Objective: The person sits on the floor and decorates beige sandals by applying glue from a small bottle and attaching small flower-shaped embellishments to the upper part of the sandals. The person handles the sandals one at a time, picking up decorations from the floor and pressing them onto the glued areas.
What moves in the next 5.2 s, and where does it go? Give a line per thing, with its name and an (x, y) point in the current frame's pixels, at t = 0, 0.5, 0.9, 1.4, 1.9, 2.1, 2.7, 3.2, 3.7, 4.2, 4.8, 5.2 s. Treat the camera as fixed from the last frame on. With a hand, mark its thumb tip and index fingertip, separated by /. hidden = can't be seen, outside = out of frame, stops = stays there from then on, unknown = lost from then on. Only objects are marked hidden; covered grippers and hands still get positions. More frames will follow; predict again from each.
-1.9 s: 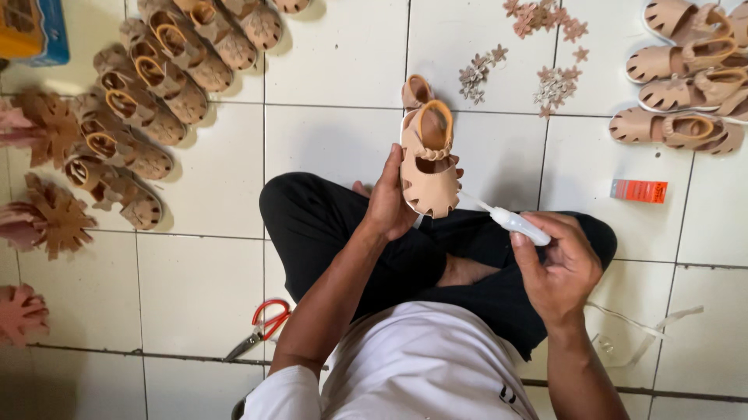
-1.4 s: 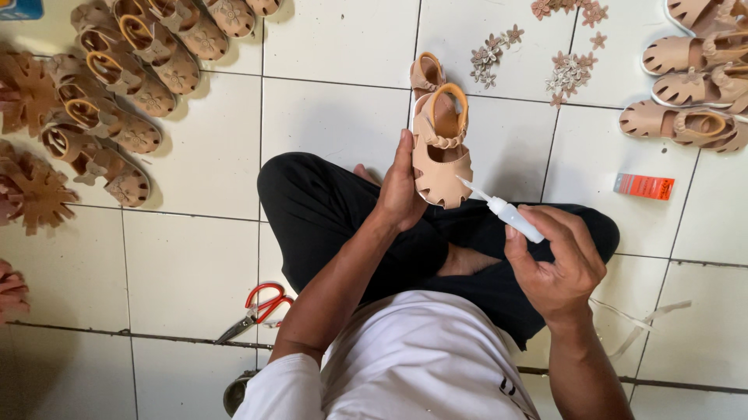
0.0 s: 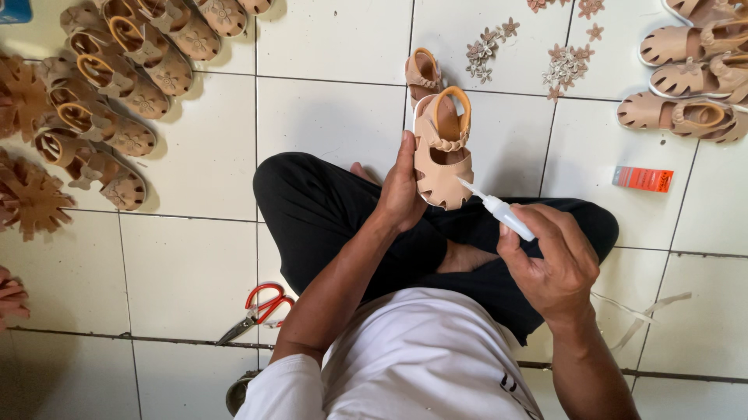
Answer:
beige child's sandal: (443, 152) (446, 154) (444, 152) (442, 154) (438, 154) (437, 153) (400, 138) (404, 125) (417, 130) (441, 153) (452, 163) (448, 165)
small white glue bottle: (507, 217) (511, 224) (509, 219) (503, 219) (501, 216) (500, 218) (481, 130) (481, 123) stops
small beige flower embellishment: (553, 92) (553, 92) (553, 92) (553, 92) (553, 92) (553, 92) (553, 92) (553, 92) (555, 104) (537, 160) (466, 198) (463, 191)
left hand: (404, 137)/(436, 132) (408, 138)/(445, 140) (405, 137)/(442, 139) (405, 140)/(438, 137) (402, 138)/(438, 135) (400, 140)/(437, 139) (368, 120)/(413, 125) (375, 107)/(415, 114) (389, 112)/(429, 122) (411, 135)/(454, 144) (419, 147)/(460, 149) (414, 151)/(449, 149)
right hand: (509, 217)/(521, 206) (515, 224)/(524, 211) (511, 218)/(521, 206) (506, 218)/(517, 206) (505, 215)/(518, 202) (504, 216)/(517, 201) (483, 123)/(493, 118) (548, 83)/(563, 78) (551, 107)/(558, 98) (548, 164)/(541, 159) (472, 205)/(477, 205) (471, 196)/(473, 200)

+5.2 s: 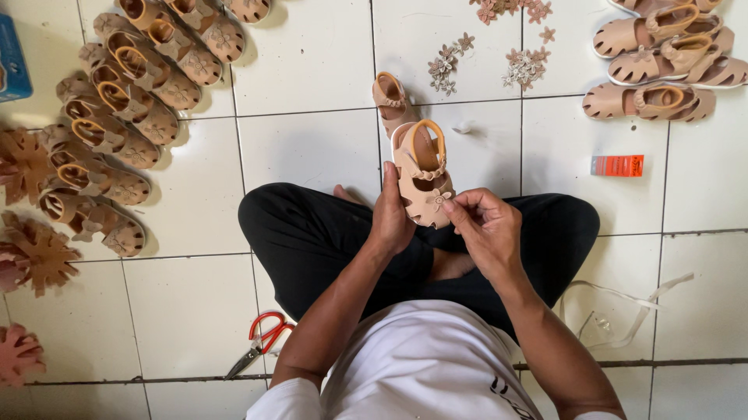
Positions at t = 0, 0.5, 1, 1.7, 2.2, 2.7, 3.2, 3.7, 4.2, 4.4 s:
beige child's sandal: (423, 175) (421, 178) (431, 193) (437, 249) (430, 283) (435, 269) (391, 206) (389, 157) (378, 164) (375, 166)
small white glue bottle: (462, 129) (462, 129) (462, 129) (462, 129) (462, 129) (462, 129) (462, 129) (482, 147) (464, 161) (455, 161)
small beige flower embellishment: (438, 199) (439, 203) (440, 223) (435, 285) (434, 317) hidden hidden hidden hidden hidden
left hand: (386, 167)/(423, 160) (386, 171)/(420, 164) (396, 174)/(430, 177) (407, 221)/(442, 229) (397, 256)/(435, 253) (403, 232)/(438, 226) (360, 188)/(365, 169) (362, 141)/(369, 129) (348, 148)/(359, 135) (346, 151)/(358, 136)
right hand: (445, 203)/(449, 207) (445, 202)/(450, 207) (442, 231)/(438, 208) (436, 292)/(440, 283) (435, 323)/(435, 313) (451, 304)/(445, 289) (464, 143)/(489, 122) (486, 150)/(483, 141) (449, 163)/(454, 144) (438, 162)/(442, 144)

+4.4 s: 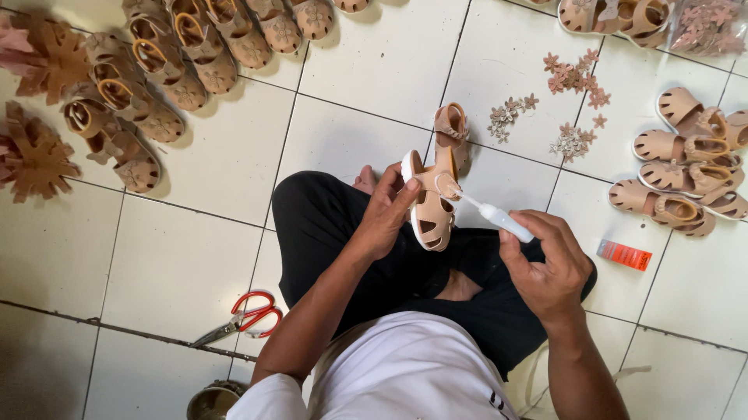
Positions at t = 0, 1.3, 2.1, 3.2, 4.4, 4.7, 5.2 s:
beige child's sandal: (430, 201) (434, 206) (427, 205) (436, 170) (473, 202) (466, 219) (459, 228)
small white glue bottle: (505, 222) (504, 233) (506, 226) (486, 172) stops
small beige flower embellishment: hidden hidden hidden (569, 129) (540, 198) (493, 218) (478, 222)
left hand: (413, 180)/(418, 166) (422, 187)/(423, 170) (414, 185)/(416, 169) (424, 144)/(424, 141) (465, 181)/(463, 169) (460, 199)/(458, 182) (456, 214)/(453, 189)
right hand: (506, 224)/(519, 212) (507, 237)/(516, 225) (514, 233)/(528, 220) (565, 128)/(575, 122) (552, 207)/(549, 201) (501, 226)/(501, 222) (489, 226)/(492, 226)

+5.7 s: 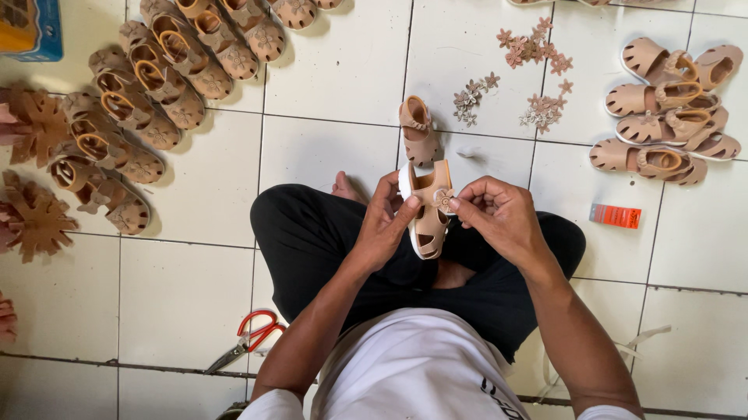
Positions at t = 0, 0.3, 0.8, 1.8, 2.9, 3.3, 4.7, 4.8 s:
beige child's sandal: (427, 210) (427, 210) (429, 215) (434, 224) (433, 221) (432, 223) (399, 180) (396, 181)
small white glue bottle: (465, 153) (465, 153) (465, 153) (465, 153) (465, 153) (465, 153) (505, 220) (504, 227)
small beige flower embellishment: (444, 201) (444, 202) (445, 208) (452, 221) (453, 215) (451, 216) hidden hidden
left hand: (419, 198)/(416, 173) (421, 202)/(415, 174) (422, 204)/(419, 177) (430, 216)/(425, 186) (426, 210)/(420, 184) (426, 213)/(424, 186) (377, 161)/(411, 159) (375, 163)/(405, 160)
right hand: (454, 202)/(457, 201) (451, 203)/(457, 206) (443, 214)/(443, 203) (459, 226)/(449, 221) (463, 217)/(467, 215) (448, 219)/(450, 215) (506, 226)/(511, 207) (503, 232)/(509, 212)

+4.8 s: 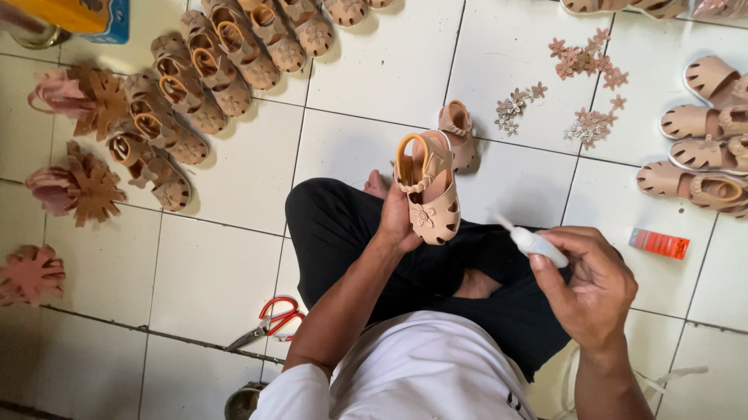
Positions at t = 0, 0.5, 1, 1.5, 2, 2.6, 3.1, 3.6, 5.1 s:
beige child's sandal: (429, 188) (421, 189) (422, 192) (421, 193) (421, 196) (420, 197) (404, 198) (397, 183) (460, 118)
small white glue bottle: (538, 246) (481, 249) (469, 252) (474, 257) (466, 258) (466, 259) (472, 256) (501, 177) (500, 175)
small beige flower embellishment: (425, 216) (416, 221) (417, 223) (416, 222) (416, 225) (415, 227) (399, 229) hidden (452, 140)
left hand: (409, 168)/(439, 167) (404, 173)/(432, 172) (400, 173)/(429, 169) (401, 174)/(426, 170) (401, 179)/(423, 173) (400, 182)/(422, 177) (385, 183)/(408, 176) (391, 168)/(416, 161) (451, 105)/(470, 105)
right hand: (537, 252)/(546, 233) (483, 253)/(488, 232) (472, 256)/(474, 235) (472, 258)/(474, 240) (466, 260)/(466, 241) (463, 261)/(464, 241) (474, 261)/(479, 242) (497, 176)/(508, 169) (614, 89)/(613, 88)

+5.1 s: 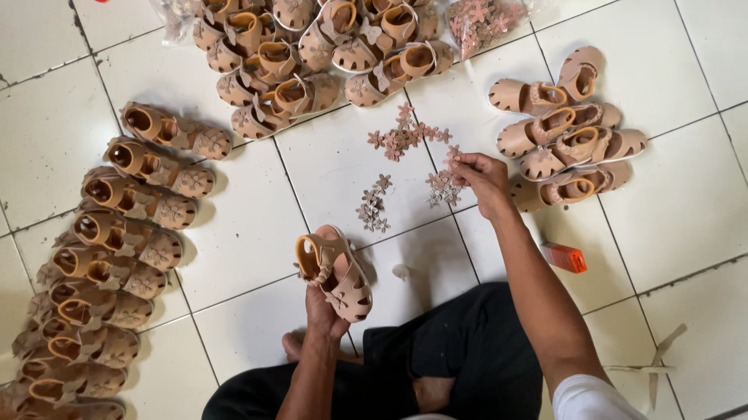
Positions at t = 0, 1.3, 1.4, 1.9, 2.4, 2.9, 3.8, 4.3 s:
beige child's sandal: (335, 273) (364, 352) (366, 352) (367, 358) (370, 364) (393, 400) outside outside
small beige flower embellishment: (340, 300) (376, 383) (378, 383) (382, 390) (383, 395) (390, 417) outside outside
small beige flower embellishment: (452, 154) (384, 396) (385, 401) (387, 406) (389, 401) outside outside outside
left hand: (320, 267)/(338, 255) (336, 339)/(365, 327) (334, 342)/(361, 326) (331, 349)/(360, 330) (326, 350)/(363, 335) (362, 354)/(398, 349) (382, 393)/(404, 385) (374, 408)/(402, 411)
right hand: (454, 163)/(453, 159) (396, 396)/(394, 394) (396, 399)/(396, 398) (392, 409)/(395, 405) (392, 401)/(406, 399) outside outside outside

